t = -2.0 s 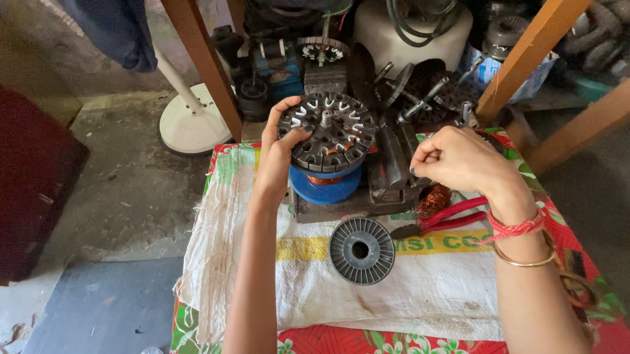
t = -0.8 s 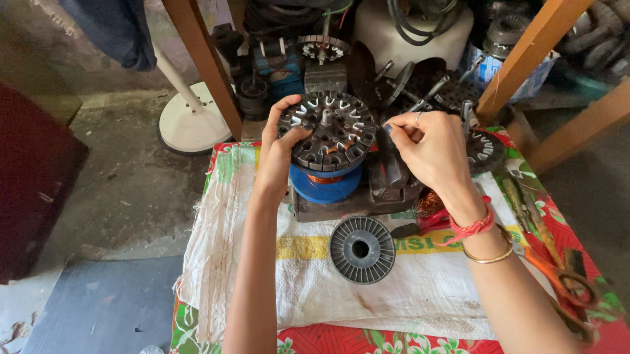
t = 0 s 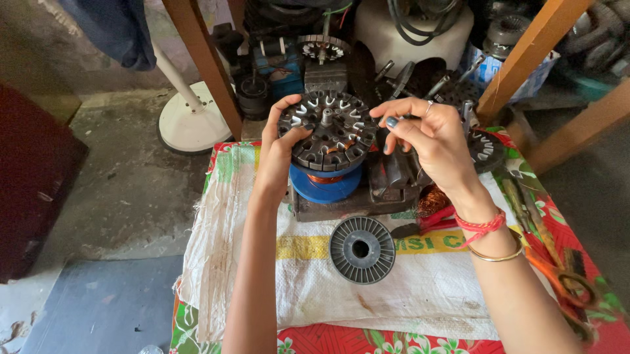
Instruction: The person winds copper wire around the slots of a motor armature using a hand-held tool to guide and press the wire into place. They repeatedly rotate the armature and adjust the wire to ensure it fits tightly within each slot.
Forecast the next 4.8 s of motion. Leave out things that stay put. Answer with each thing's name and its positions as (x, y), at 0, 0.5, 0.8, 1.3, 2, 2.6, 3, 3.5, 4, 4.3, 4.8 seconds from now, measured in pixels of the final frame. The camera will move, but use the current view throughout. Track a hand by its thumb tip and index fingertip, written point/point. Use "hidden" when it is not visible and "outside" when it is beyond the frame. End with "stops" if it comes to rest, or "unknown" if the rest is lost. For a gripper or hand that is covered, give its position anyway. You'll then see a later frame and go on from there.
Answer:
thin copper wire: (379, 121) (370, 146) (371, 148) (374, 146) (379, 137) (381, 126) (387, 122) (391, 120) (376, 124) (362, 136) (373, 149)
right hand: (395, 122)/(382, 122) (387, 131)/(379, 139) (385, 134)/(379, 143) (380, 145)/(378, 152) (386, 143)/(384, 141) (387, 131)/(388, 131) (398, 121)/(400, 122) (405, 119)/(403, 115) (386, 127)/(374, 111) (373, 137)/(367, 130) (380, 152)/(380, 145)

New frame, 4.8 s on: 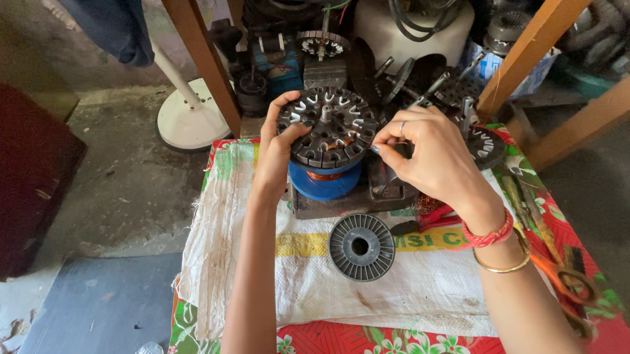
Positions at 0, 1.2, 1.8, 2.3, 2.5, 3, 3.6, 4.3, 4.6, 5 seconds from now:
thin copper wire: (372, 147) (394, 119) (378, 123) (376, 134) (373, 142) (375, 138) (382, 119) (382, 137) (385, 150) (391, 165)
right hand: (380, 150)/(380, 143) (410, 121)/(409, 119) (385, 136)/(384, 118) (379, 141)/(380, 131) (376, 148)/(377, 126) (385, 143)/(381, 139) (395, 117)/(388, 116) (402, 133)/(392, 137) (401, 147)/(398, 157) (399, 166)/(396, 171)

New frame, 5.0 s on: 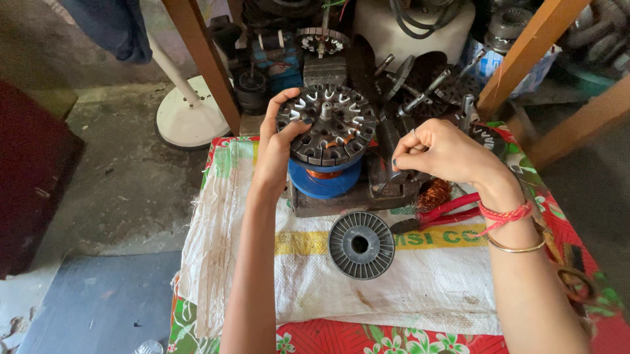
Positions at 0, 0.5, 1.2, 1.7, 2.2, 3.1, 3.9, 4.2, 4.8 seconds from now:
thin copper wire: (391, 163) (407, 119) (415, 111) (380, 121) (384, 118) (371, 142) (374, 140) (379, 129) (379, 123)
right hand: (399, 164)/(396, 169) (423, 117)/(424, 116) (433, 105)/(434, 101) (390, 130)/(382, 117) (399, 118)/(394, 113) (389, 129)/(379, 137) (382, 144)/(381, 138) (385, 134)/(384, 125) (388, 125)/(389, 124)

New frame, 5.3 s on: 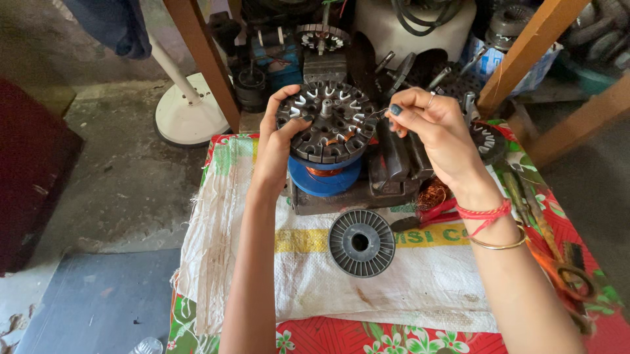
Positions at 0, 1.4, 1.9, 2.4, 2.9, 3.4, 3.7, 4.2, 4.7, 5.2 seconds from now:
thin copper wire: (382, 111) (371, 147) (373, 146) (383, 129) (386, 116) (395, 108) (386, 117) (381, 131) (377, 129) (371, 147)
right hand: (394, 111)/(386, 111) (380, 150)/(381, 140) (382, 151)/(387, 156) (389, 130)/(400, 141) (394, 114)/(407, 132) (410, 98)/(411, 112) (422, 88)/(411, 113) (422, 86)/(414, 116) (385, 119)/(389, 133) (382, 153)/(377, 148)

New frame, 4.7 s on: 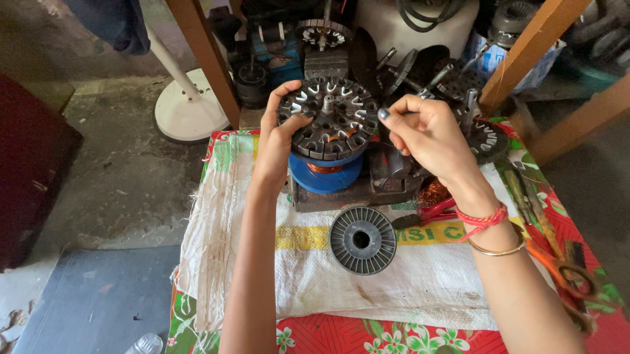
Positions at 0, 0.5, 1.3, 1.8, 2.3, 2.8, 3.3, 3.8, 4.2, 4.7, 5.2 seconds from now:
thin copper wire: (378, 126) (372, 145) (385, 118) (382, 118) (387, 113) (395, 109) (397, 110) (376, 120) (376, 123) stops
right hand: (385, 116)/(390, 130) (382, 150)/(378, 145) (390, 120)/(395, 118) (391, 120)/(394, 117) (400, 113)/(395, 109) (413, 102)/(407, 99) (408, 121)/(410, 89) (387, 126)/(377, 114) (386, 127)/(376, 119) (385, 130)/(380, 120) (391, 129)/(375, 122)

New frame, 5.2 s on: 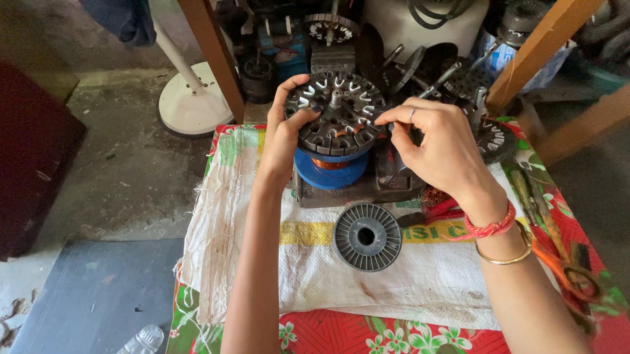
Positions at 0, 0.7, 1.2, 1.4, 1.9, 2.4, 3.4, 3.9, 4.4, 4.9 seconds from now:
thin copper wire: (379, 125) (380, 133) (383, 142) (386, 143) (401, 128) (401, 126) (386, 113) (386, 109) (381, 120) (380, 129)
right hand: (396, 126)/(379, 119) (396, 127)/(384, 127) (396, 134)/(387, 135) (401, 138)/(392, 137) (416, 125)/(408, 125) (416, 124)/(409, 122) (396, 118)/(392, 108) (398, 114)/(394, 105) (402, 119)/(383, 115) (400, 122)/(383, 123)

